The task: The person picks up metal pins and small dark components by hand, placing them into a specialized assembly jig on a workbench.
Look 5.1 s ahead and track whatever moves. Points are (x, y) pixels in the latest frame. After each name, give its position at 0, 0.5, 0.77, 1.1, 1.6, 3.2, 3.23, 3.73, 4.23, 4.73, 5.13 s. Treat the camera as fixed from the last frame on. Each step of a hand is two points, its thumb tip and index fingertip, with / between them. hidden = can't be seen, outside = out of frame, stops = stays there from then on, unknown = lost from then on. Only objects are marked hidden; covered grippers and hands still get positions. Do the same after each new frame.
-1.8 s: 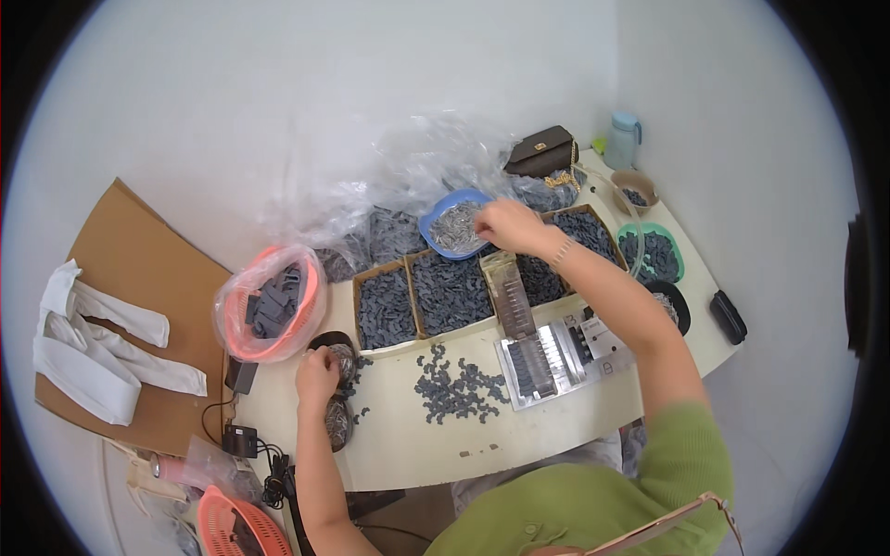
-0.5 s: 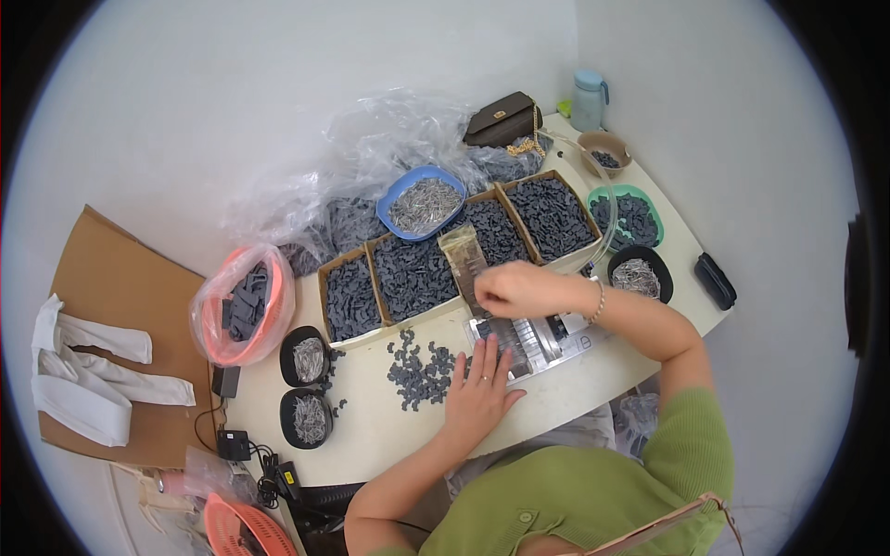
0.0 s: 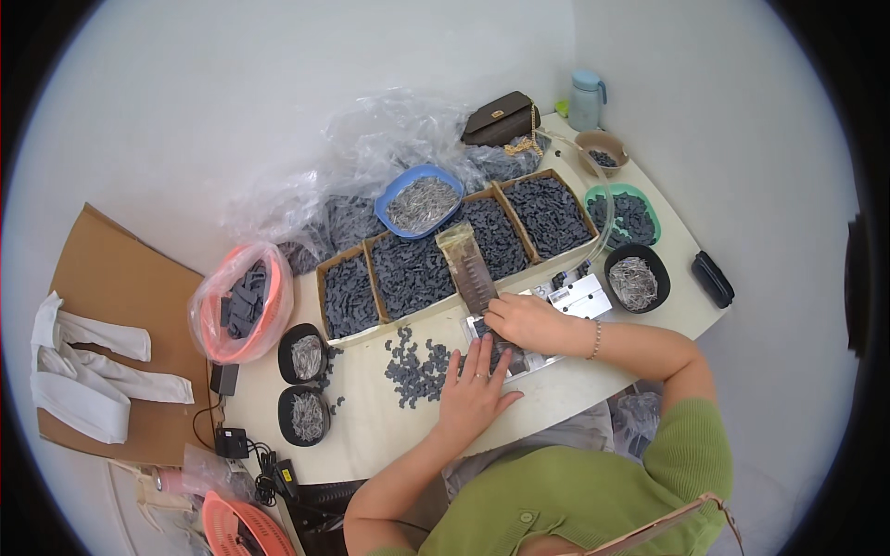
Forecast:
hinged brown jig lid with taped end: (467, 268) (467, 268) (467, 268) (467, 268) (467, 268) (467, 268) (467, 268) (467, 268) (467, 268) (499, 338) (500, 341)
pinch of metal pins: (488, 322) (500, 341) (500, 342) (502, 340) (506, 341) (505, 347) (505, 347) (504, 341) (448, 189) hidden hidden
left hand: (517, 391)/(505, 351) (489, 370)/(485, 341) (488, 370)/(482, 340) (501, 365)/(483, 327) (519, 379)/(495, 331) (506, 383)/(499, 342) (506, 382)/(499, 341) (501, 388)/(484, 343) (504, 372)/(481, 329) (470, 394)/(456, 356) (468, 394)/(454, 359)
right hand: (503, 331)/(498, 323) (527, 372)/(512, 344) (533, 382)/(512, 347) (528, 379)/(509, 342) (513, 357)/(503, 320) (523, 369)/(505, 330) (522, 369)/(505, 331) (509, 349)/(510, 336) (447, 201)/(453, 195) (523, 388)/(510, 377) (524, 414)/(507, 396)

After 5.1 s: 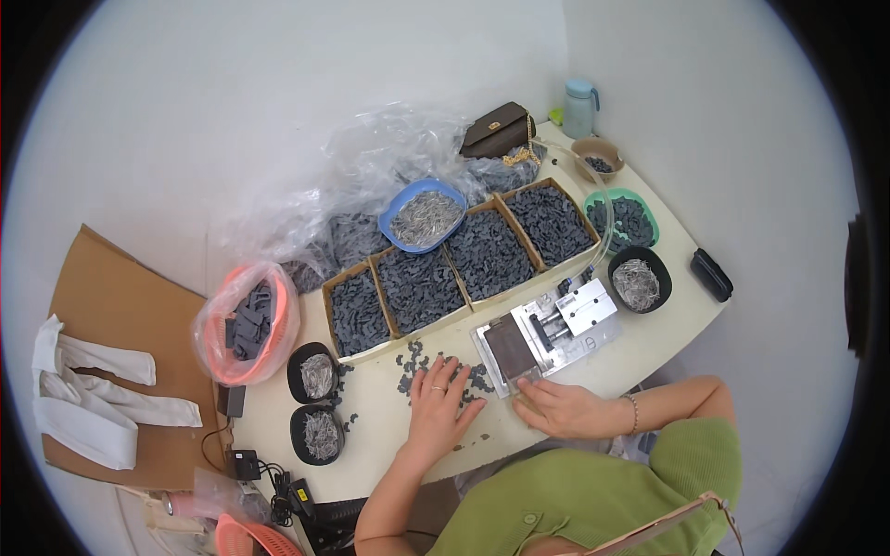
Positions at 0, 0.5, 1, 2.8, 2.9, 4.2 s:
hinged brown jig lid with taped end: (510, 349) (472, 283) stops
strip of joined dark gray components: (501, 355) (501, 355) (466, 334) hidden hidden hidden
left hand: (481, 403)/(466, 369) (505, 386)/(501, 367) (452, 336)/(448, 332) (510, 387)/(513, 373) (509, 390)/(513, 375) (481, 342)/(481, 333)
right hand: (538, 419)/(521, 402) (483, 278)/(468, 242) (543, 236)/(538, 230) (533, 355)/(527, 350) (532, 357)/(526, 351) (507, 271)/(503, 267)

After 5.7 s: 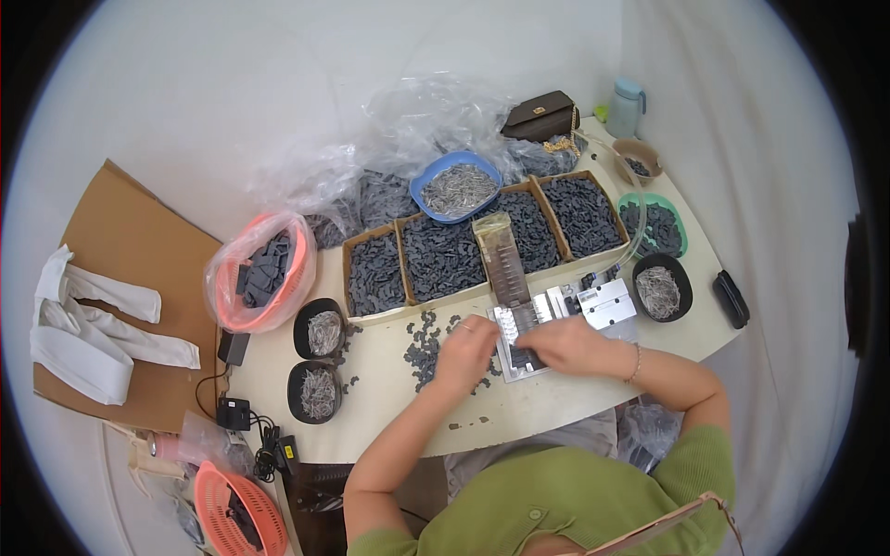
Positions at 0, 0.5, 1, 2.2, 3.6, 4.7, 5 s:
left hand: (492, 338)/(492, 331) (516, 371)/(519, 344) (480, 360)/(484, 351) (483, 338)/(486, 332) (455, 325)/(461, 317) (468, 349)/(465, 339) (316, 381)/(311, 376)
right hand: (538, 349)/(525, 341) (475, 332)/(466, 324) (472, 335)/(469, 330) (527, 337)/(516, 333) (511, 319)/(510, 311) (652, 225)/(652, 220) (599, 281)/(591, 270)

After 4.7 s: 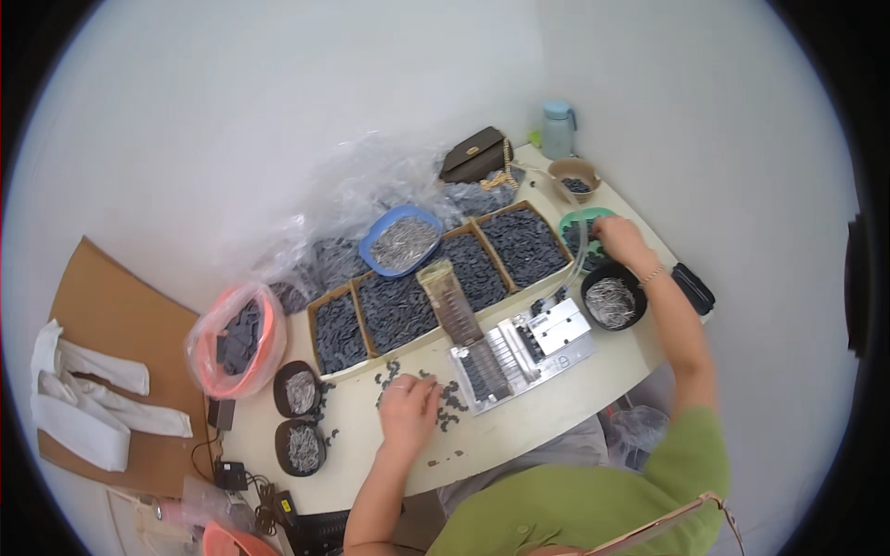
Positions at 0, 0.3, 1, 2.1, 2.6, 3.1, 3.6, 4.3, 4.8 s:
small bunch of silver pins: hidden hidden hidden hidden hidden hidden (405, 253) (412, 231) (474, 351)
left hand: (434, 390)/(429, 381) (301, 438)/(296, 433) (295, 442)/(292, 443) (491, 399)/(494, 384) (486, 414)/(493, 388) (305, 387)/(302, 384) (304, 393)/(297, 392) (488, 383)/(486, 378) (488, 393)/(465, 357)
right hand: (600, 236)/(599, 232) (548, 305)/(540, 296) (499, 356)/(477, 346) (552, 343)/(546, 337) (513, 387)/(499, 382) (483, 346)/(474, 325) (416, 258)/(416, 253) (416, 234)/(420, 231) (485, 355)/(483, 348)

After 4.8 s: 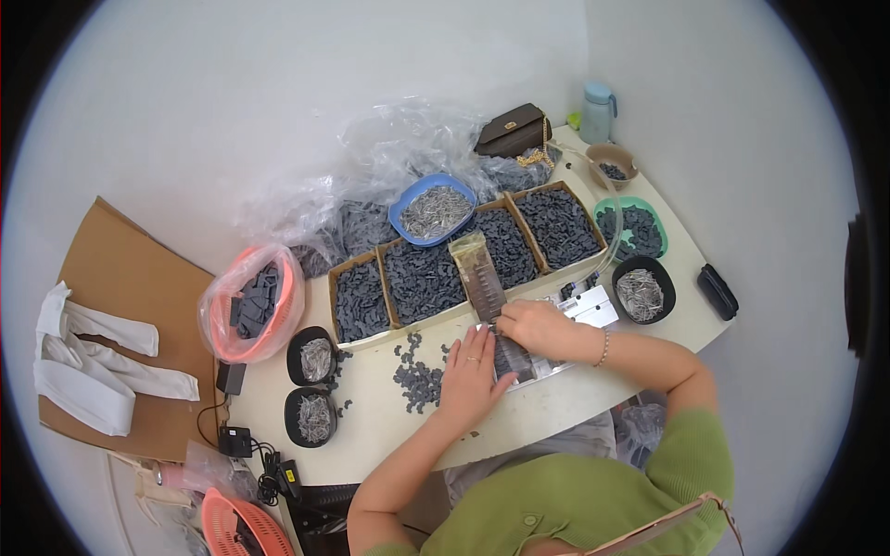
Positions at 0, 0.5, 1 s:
left hand: (508, 374)/(489, 335) (507, 370)/(493, 333) (518, 389)/(508, 352)
right hand: (510, 335)/(508, 328) (523, 342)/(510, 327) (528, 347)/(514, 332)

